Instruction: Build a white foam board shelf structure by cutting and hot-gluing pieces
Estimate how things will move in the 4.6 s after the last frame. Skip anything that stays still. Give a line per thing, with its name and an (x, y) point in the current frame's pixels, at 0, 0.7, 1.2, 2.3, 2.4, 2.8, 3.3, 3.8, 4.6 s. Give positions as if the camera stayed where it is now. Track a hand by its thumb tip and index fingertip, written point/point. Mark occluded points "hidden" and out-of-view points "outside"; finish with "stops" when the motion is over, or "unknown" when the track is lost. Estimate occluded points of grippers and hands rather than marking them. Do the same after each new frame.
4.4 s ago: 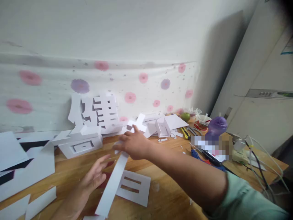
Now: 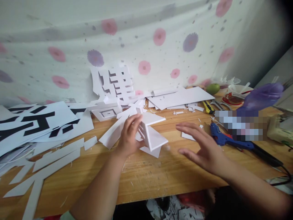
white foam U-shaped assembly with two slots: hidden (183, 124) (179, 133) (171, 147) (171, 146) (172, 145) (178, 142) (170, 145) (166, 142)
flat white foam panel with two slots: (152, 150) (148, 144) (169, 152) (167, 157) (167, 156) (167, 157) (161, 151) (149, 153) hidden
right hand: (180, 149)/(177, 129) (198, 123)/(197, 114) (199, 144)/(192, 124) (183, 159)/(177, 132) (183, 158)/(177, 131) (184, 156)/(179, 129) (190, 156)/(190, 126) (182, 153)/(181, 130) (181, 155)/(176, 128)

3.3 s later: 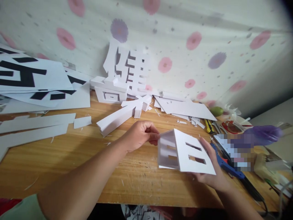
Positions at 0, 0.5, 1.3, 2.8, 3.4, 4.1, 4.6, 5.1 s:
white foam U-shaped assembly with two slots: (187, 153) (177, 153) (170, 148) (169, 176) (169, 178) (170, 165) (167, 153) (161, 152)
flat white foam panel with two slots: (168, 158) (154, 155) hidden (154, 136) (150, 129) stops
small white foam rectangle: (197, 148) (197, 148) (197, 148) (189, 143) (188, 134) stops
left hand: (164, 137)/(157, 136) (159, 133)/(153, 133) (158, 135)/(152, 134) (150, 142)/(151, 137) (161, 164)/(162, 159) (166, 151)/(167, 151) (161, 142)/(162, 143) (144, 130)/(148, 128)
right hand: (193, 171)/(201, 140) (186, 165)/(196, 142) (183, 166)/(186, 138) (192, 148)/(187, 140) (192, 175)/(182, 172) (182, 162)/(175, 159) (192, 159)/(193, 163) (176, 171)/(171, 165)

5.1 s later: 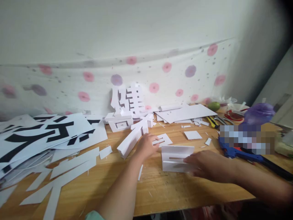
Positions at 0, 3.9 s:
long cross-shaped white foam assembly: (135, 134) (92, 113)
left hand: (155, 143)/(157, 140) (105, 132)/(101, 131)

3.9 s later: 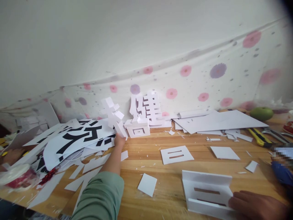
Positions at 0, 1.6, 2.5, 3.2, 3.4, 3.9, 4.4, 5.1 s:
white foam U-shaped assembly with two slots: hidden hidden (207, 194) (209, 189) (206, 184) (204, 185) (201, 181) (212, 192)
long cross-shaped white foam assembly: (115, 118) (112, 114) (121, 131) stops
left hand: (124, 135)/(121, 135) (118, 135)/(114, 134) (137, 132)/(136, 129) (189, 174)/(188, 177) (189, 169)/(189, 170) (190, 175)/(191, 173) (186, 172)/(188, 169) (193, 185)/(203, 185)

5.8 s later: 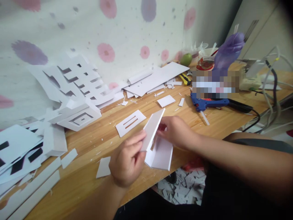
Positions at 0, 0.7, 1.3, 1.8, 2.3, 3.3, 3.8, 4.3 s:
white foam U-shaped assembly with two slots: (157, 141) (153, 140) (148, 140) (147, 144) (136, 152) (139, 157) (137, 154) (141, 153)
left hand: (140, 148)/(143, 143) (139, 147)/(141, 143) (130, 134)/(128, 137) (132, 138)/(134, 132) (123, 136)/(126, 141) (124, 139)/(128, 137) (119, 138)/(122, 136) (124, 144)/(127, 135)
right hand: (155, 132)/(154, 132) (154, 125)/(151, 126) (155, 132)/(146, 132) (154, 129)/(156, 132) (147, 142)/(143, 142) (150, 140)/(147, 145) (158, 141)/(154, 146) (153, 152)/(147, 154)

